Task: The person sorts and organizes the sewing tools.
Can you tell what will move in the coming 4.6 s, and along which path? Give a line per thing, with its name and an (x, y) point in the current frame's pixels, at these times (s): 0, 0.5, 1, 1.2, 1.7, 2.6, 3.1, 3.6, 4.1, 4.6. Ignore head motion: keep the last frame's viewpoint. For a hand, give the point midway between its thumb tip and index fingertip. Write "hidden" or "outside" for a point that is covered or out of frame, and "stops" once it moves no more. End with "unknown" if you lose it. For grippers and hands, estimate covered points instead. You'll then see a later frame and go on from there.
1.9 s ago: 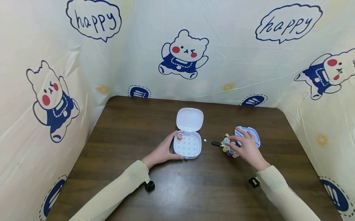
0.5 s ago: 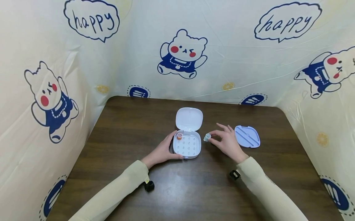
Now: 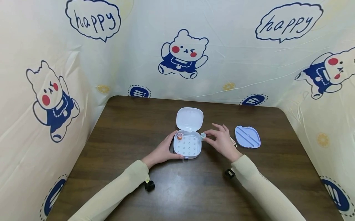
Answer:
light blue thread spool: (203, 136) (196, 136) (189, 138) (188, 137) (186, 136) stops
right hand: (198, 137) (191, 137) (186, 139) (184, 138) (182, 136) (180, 137) (181, 137) (185, 137) (193, 136) (205, 139)

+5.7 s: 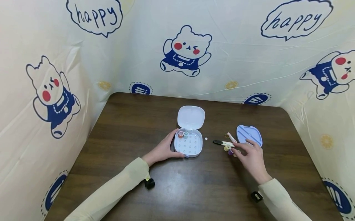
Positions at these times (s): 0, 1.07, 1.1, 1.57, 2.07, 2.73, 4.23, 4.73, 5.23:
peach thread spool: (235, 155) (237, 153) (237, 153) (237, 153) (238, 152) (240, 151) (229, 143) (219, 141) (213, 137)
right hand: (229, 148) (233, 153) (232, 153) (233, 153) (234, 153) (235, 152) (224, 144) (215, 141) (208, 138)

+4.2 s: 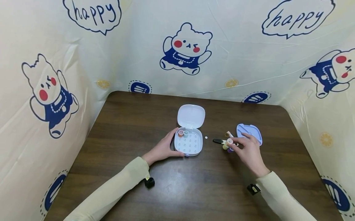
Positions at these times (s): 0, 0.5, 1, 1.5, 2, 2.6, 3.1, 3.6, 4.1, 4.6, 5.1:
peach thread spool: (229, 142) (220, 140) (213, 136) (207, 135) (200, 134) (194, 135) (192, 135) stops
right hand: (225, 143) (215, 140) (209, 137) (202, 137) (196, 135) (190, 135) (187, 135) stops

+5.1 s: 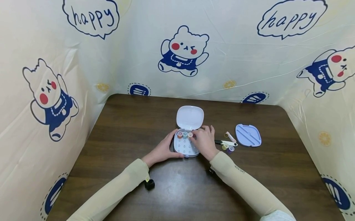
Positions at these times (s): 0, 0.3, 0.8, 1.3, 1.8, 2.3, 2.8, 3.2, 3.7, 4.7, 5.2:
right hand: (185, 137) (185, 136) (185, 136) (187, 136) (198, 135) (212, 138) (223, 143) (227, 147) (229, 151) stops

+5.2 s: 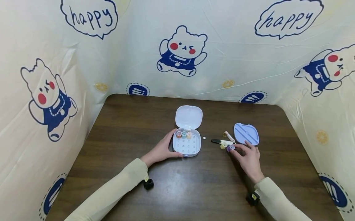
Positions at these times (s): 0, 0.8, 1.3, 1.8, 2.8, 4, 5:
purple thread spool: (231, 149) (225, 142) (216, 140) (210, 138) (199, 134) (195, 134) (195, 135)
right hand: (227, 149) (222, 143) (212, 141) (205, 139) (194, 135) (189, 134) (190, 135)

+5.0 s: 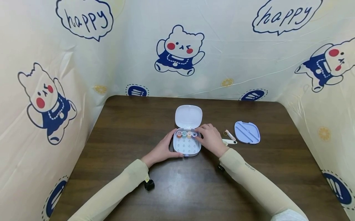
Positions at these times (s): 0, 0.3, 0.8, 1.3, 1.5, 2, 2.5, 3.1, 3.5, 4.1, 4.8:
right hand: (190, 135) (189, 134) (189, 134) (189, 134) (189, 134) (189, 134) (189, 134) (193, 133) (202, 133) (216, 139) (222, 144)

